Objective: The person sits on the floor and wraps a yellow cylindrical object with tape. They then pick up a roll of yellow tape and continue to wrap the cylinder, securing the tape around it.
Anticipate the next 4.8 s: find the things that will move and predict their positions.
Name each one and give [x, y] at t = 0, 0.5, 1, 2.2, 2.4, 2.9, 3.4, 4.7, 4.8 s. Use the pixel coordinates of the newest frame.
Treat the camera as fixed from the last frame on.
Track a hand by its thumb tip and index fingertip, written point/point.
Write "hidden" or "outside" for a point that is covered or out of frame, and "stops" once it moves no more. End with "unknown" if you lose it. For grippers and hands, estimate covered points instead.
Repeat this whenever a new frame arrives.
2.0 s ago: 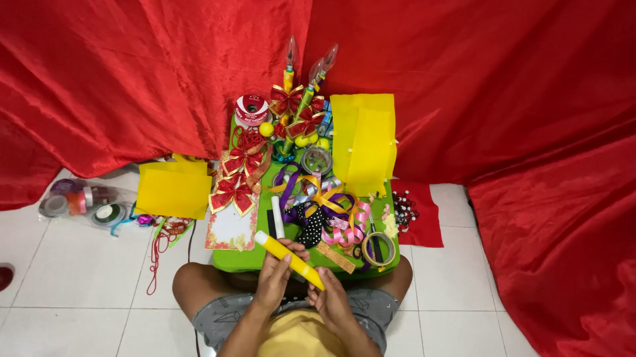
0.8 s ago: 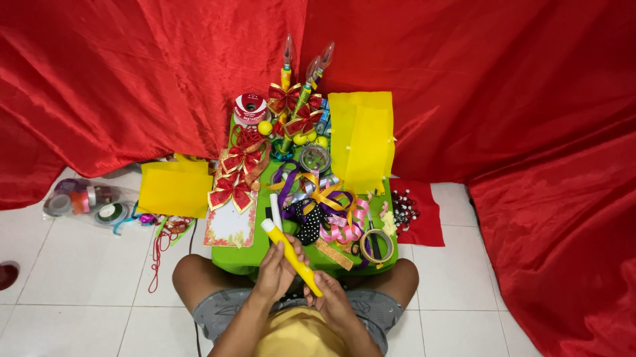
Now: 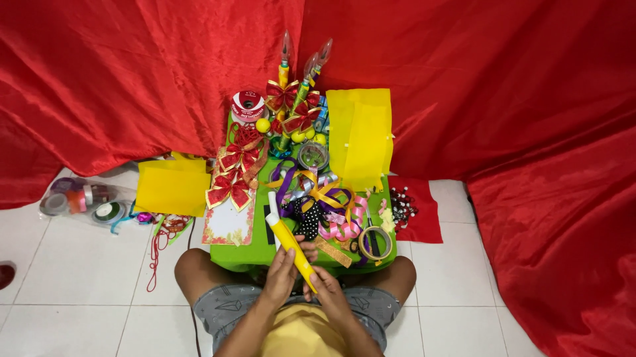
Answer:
yellow paper-wrapped tube: [293, 254] [302, 259] [307, 268] [295, 256] [318, 239] [316, 249] [314, 252] [293, 253] [298, 256]
left hand: [293, 250]/[303, 239] [303, 268]/[304, 253] [307, 277]/[307, 271] [305, 266]/[310, 242] [290, 251]/[268, 219] [284, 252]/[280, 243] [285, 257]/[282, 248] [269, 258]/[252, 238] [265, 259]/[246, 232]
right hand: [309, 274]/[300, 268] [309, 269]/[315, 241] [311, 268]/[317, 251] [320, 259]/[321, 248] [349, 251]/[351, 241] [353, 252]/[351, 245] [351, 253]/[347, 247] [329, 255]/[329, 254] [333, 255]/[330, 248]

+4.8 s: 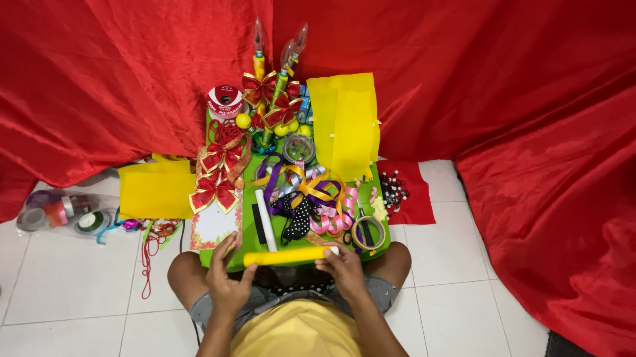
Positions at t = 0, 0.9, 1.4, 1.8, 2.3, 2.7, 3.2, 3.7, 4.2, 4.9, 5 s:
yellow paper-wrapped tube: [289, 256] [257, 261] [236, 231] [237, 228] [239, 229] [240, 232] [254, 255] [248, 239] [246, 233] [244, 237] [244, 238]
small white and teal bulb socket: hidden hidden hidden hidden [261, 165] [264, 155] [292, 187] [308, 211] [319, 224] [307, 241] [305, 243]
left hand: [254, 263]/[232, 238] [264, 252]/[268, 243] [233, 221]/[241, 210] [233, 220]/[241, 208] [236, 223]/[241, 210] [240, 230]/[244, 215] [259, 253]/[254, 230] [241, 235]/[242, 224] [237, 236]/[238, 227] [234, 241]/[235, 231] [234, 242]/[236, 232]
right hand: [325, 251]/[322, 243] [287, 233]/[283, 220] [297, 153]/[299, 148] [264, 159]/[259, 158] [261, 166]/[261, 164] [265, 153]/[269, 147] [293, 186]/[291, 178] [310, 212]/[312, 206] [321, 228]/[321, 224] [308, 247]/[304, 237] [305, 249]/[301, 238]

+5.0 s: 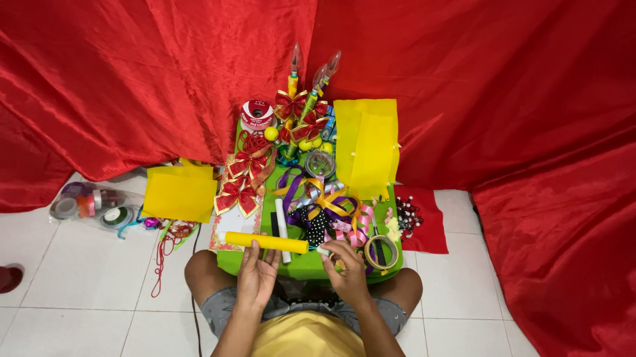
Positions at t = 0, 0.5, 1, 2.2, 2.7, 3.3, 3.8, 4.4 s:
yellow paper-wrapped tube: [263, 242] [270, 245] [273, 246] [331, 277] [323, 274] [321, 273] [323, 272] [331, 280]
small white and teal bulb socket: [322, 251] [320, 249] [320, 250] [365, 240] [342, 247] [337, 246] [341, 249] [352, 264]
left hand: [254, 244]/[256, 235] [260, 248]/[261, 237] [263, 251]/[265, 239] [299, 283]/[309, 257] [323, 288]/[328, 268] [321, 288]/[328, 267] [322, 286]/[322, 260] [326, 290]/[327, 271]
right hand: [322, 257]/[319, 246] [319, 256]/[321, 245] [320, 256]/[320, 243] [350, 257]/[364, 231] [331, 264]/[339, 239] [327, 262]/[333, 240] [335, 264]/[351, 236] [357, 252]/[339, 265]

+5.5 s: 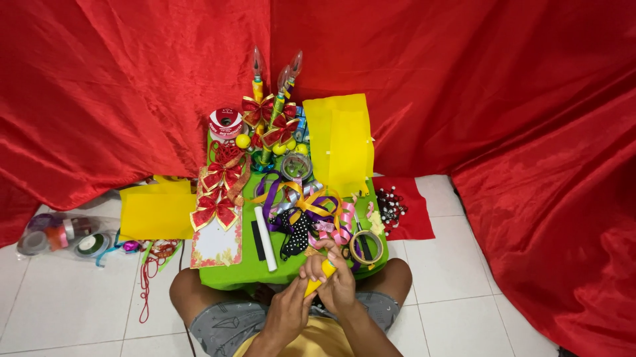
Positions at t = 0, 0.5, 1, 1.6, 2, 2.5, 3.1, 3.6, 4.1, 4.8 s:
yellow paper-wrapped tube: [313, 284] [282, 275] [278, 270] [256, 256] [263, 252] [289, 262] [277, 267] [277, 260] [286, 272] [286, 284]
small white and teal bulb socket: hidden [275, 228] [253, 230] [255, 231] [256, 232] [258, 233] hidden hidden [272, 248] [322, 274]
left hand: [311, 294]/[311, 273] [284, 269]/[289, 251] [280, 267]/[280, 252] [252, 252]/[250, 245] [261, 252]/[258, 239] [291, 261]/[293, 246] [274, 258]/[282, 251] [270, 245]/[275, 244] [291, 267]/[294, 259] [299, 287]/[301, 272]
right hand: [328, 255]/[318, 251] [297, 285]/[290, 275] [294, 292]/[286, 289] [285, 290]/[289, 261] [296, 267]/[295, 248] [317, 274]/[304, 283] [305, 282]/[296, 290] [329, 267]/[306, 267] [309, 276]/[300, 277] [309, 283]/[309, 269]

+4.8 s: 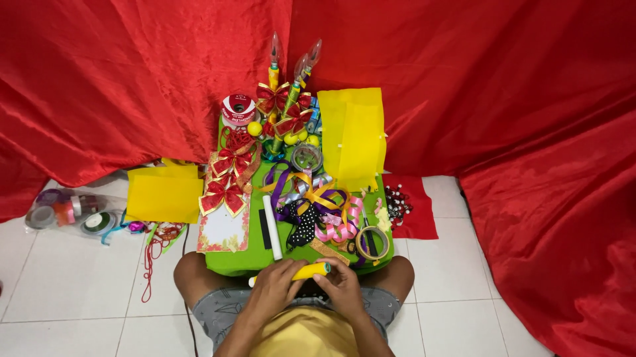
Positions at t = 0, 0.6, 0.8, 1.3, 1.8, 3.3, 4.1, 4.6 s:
yellow paper-wrapped tube: [291, 275] [310, 267] [314, 263] [268, 254] [254, 256] [270, 243] stops
small white and teal bulb socket: [328, 268] [359, 254] [362, 253] hidden hidden hidden hidden hidden
left hand: [303, 279]/[307, 264] [290, 278]/[299, 261] [308, 287]/[300, 247] [273, 251]/[280, 241] [254, 252]/[260, 243] [282, 250]/[281, 233] [285, 249]/[281, 234] [283, 247]/[279, 225]
right hand: [314, 276]/[315, 262] [346, 261]/[347, 249] [348, 259]/[351, 247] [311, 271]/[310, 261] [292, 279]/[278, 282] [304, 271]/[306, 259] [301, 273]/[304, 261] [307, 265]/[305, 261]

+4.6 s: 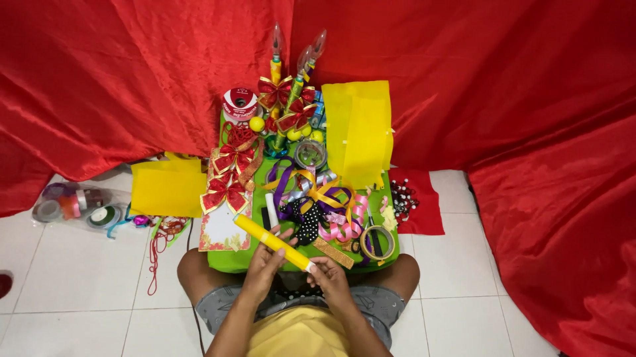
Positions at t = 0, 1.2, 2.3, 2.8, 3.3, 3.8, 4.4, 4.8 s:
yellow paper-wrapped tube: [275, 244] [250, 233] [256, 235] [261, 241] [230, 227] [233, 221] [237, 225] [260, 247]
small white and teal bulb socket: hidden hidden hidden [237, 233] [210, 193] [221, 193] [228, 197] [289, 229]
clear flame-shaped light bulb: hidden hidden hidden hidden hidden hidden [312, 159] [308, 227]
left hand: [285, 250]/[281, 226] [262, 235]/[257, 225] [268, 238]/[263, 231] [275, 246]/[275, 236] [242, 231]/[238, 221] [245, 233]/[240, 221] [247, 236]/[246, 224] [253, 260]/[258, 236]
right hand: [310, 267]/[308, 262] [313, 269]/[314, 257] [288, 259]/[289, 247] [287, 264]/[289, 247] [294, 246]/[291, 241] [312, 154]/[324, 139] [318, 158]/[322, 149] [320, 233]/[317, 220]

